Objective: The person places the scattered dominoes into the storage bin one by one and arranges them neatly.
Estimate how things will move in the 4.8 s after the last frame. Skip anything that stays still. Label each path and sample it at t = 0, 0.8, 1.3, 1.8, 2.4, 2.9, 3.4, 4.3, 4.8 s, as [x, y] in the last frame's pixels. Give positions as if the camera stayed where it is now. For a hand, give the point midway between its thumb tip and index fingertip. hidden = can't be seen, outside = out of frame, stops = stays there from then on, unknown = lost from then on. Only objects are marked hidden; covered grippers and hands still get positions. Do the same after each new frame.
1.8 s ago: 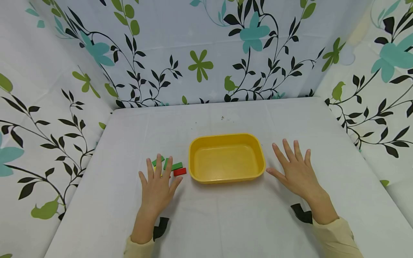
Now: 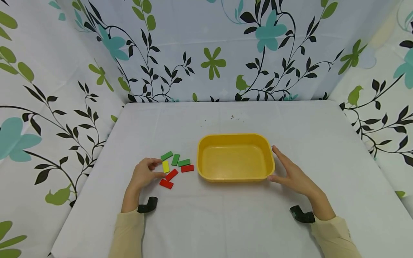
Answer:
yellow domino: [166, 166] [165, 167] [164, 164] [163, 162] [171, 158] [200, 152] [237, 148] [255, 151] [256, 154]
left hand: [160, 168] [160, 167] [159, 164] [159, 162] [167, 158] [195, 152] [232, 149] [250, 151] [249, 153]

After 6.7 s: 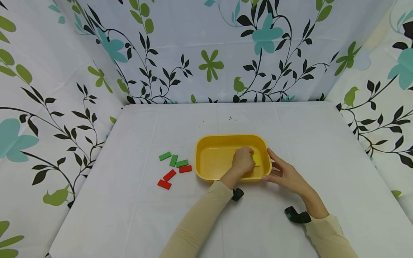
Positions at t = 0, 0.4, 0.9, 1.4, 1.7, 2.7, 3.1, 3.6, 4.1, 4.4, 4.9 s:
red domino: [164, 184] [164, 184] [164, 184] [164, 184] [164, 184] [164, 184] [164, 184] [164, 184] [162, 183] [161, 182] [163, 169]
left hand: [249, 156] [250, 153] [230, 143] [166, 159] [155, 172] [158, 184] [159, 185] [159, 184] [158, 183] [157, 181] [159, 168]

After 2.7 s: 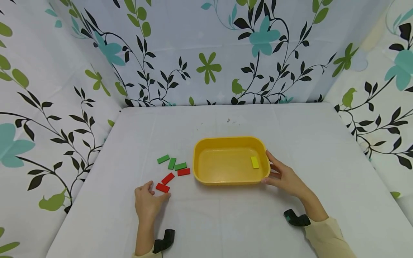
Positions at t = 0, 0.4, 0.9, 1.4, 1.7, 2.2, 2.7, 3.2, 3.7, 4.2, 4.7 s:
red domino: [163, 188] [163, 188] [162, 187] [160, 187] [159, 186] [160, 172] [192, 152] [230, 148] [245, 152] [248, 159] [249, 162]
left hand: [157, 187] [157, 188] [158, 188] [156, 186] [155, 185] [157, 171] [188, 152] [225, 148] [241, 152] [244, 158] [244, 161]

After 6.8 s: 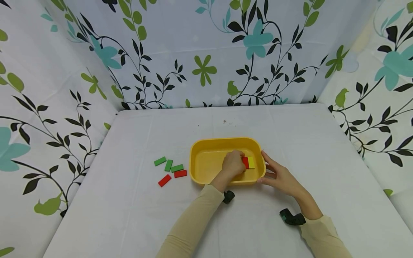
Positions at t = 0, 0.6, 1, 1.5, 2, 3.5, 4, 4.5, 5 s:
red domino: [165, 181] [165, 181] [165, 181] [165, 181] [166, 182] [165, 178] [172, 166] [205, 152] [231, 153]
left hand: [241, 161] [237, 143] [192, 141] [157, 172] [162, 180] [162, 178] [170, 166] [202, 152] [228, 152]

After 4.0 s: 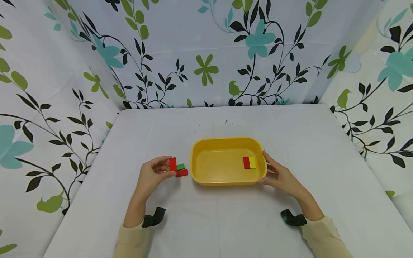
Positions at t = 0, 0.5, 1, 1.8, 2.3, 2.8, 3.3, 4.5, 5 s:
red domino: [173, 165] [206, 152] [233, 153] [241, 158] [241, 162] stops
left hand: [171, 165] [203, 152] [230, 152] [237, 158] [236, 161] [236, 161] [236, 161] [239, 150] [186, 139]

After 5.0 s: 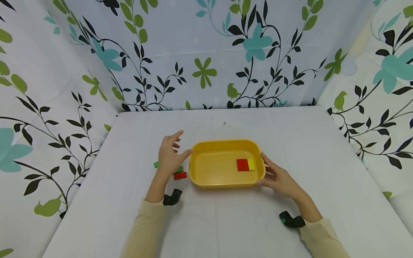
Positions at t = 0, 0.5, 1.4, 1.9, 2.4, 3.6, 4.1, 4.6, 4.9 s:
green domino: [156, 165] [156, 165] [162, 164] [161, 164] [162, 165] [183, 142] [222, 146] [232, 153] [234, 156]
left hand: [184, 141] [149, 153] [156, 163] [160, 162] [160, 165] [181, 142] [219, 146] [228, 152] [230, 157]

